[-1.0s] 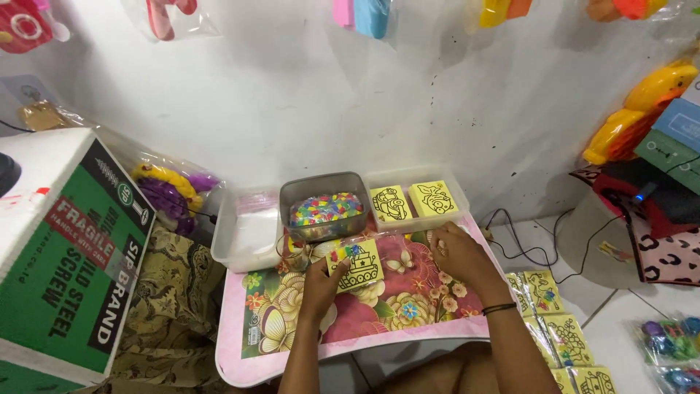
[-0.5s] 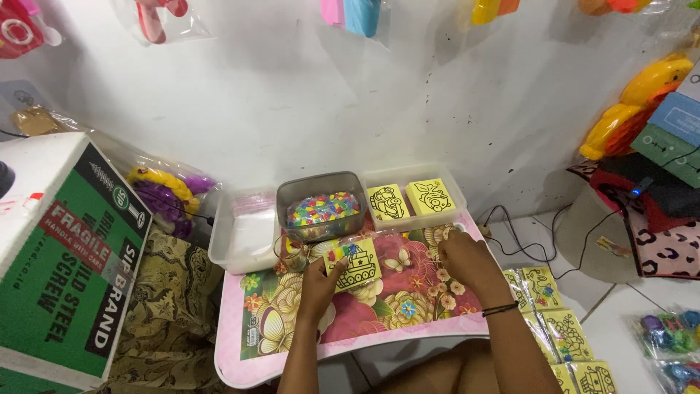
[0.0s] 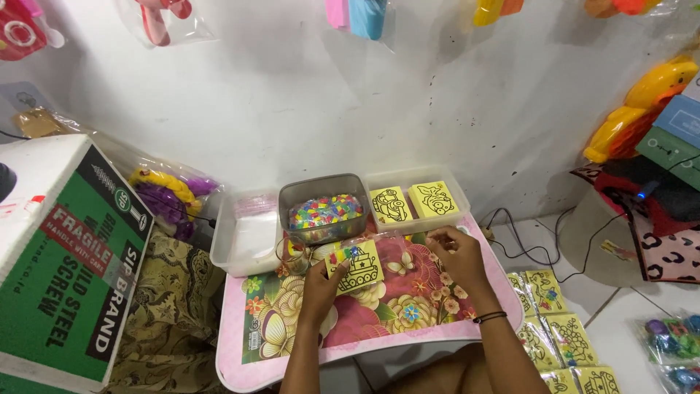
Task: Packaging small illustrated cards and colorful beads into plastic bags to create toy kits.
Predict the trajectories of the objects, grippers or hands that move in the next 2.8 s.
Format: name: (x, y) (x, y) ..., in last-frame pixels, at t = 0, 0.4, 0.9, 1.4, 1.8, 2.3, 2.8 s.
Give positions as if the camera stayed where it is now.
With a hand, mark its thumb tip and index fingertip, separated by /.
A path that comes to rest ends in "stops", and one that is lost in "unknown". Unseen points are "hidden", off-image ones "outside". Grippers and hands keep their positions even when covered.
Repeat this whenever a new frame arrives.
clear plastic bag: (405, 240) (397, 248) (395, 258) (400, 267) (396, 267) (397, 271) (391, 261)
right hand: (429, 244)/(429, 237) (422, 260)/(418, 254) (415, 266)/(413, 260) (388, 273)/(386, 267) (379, 278)/(378, 271) (375, 283)/(375, 276) (394, 269)/(379, 260)

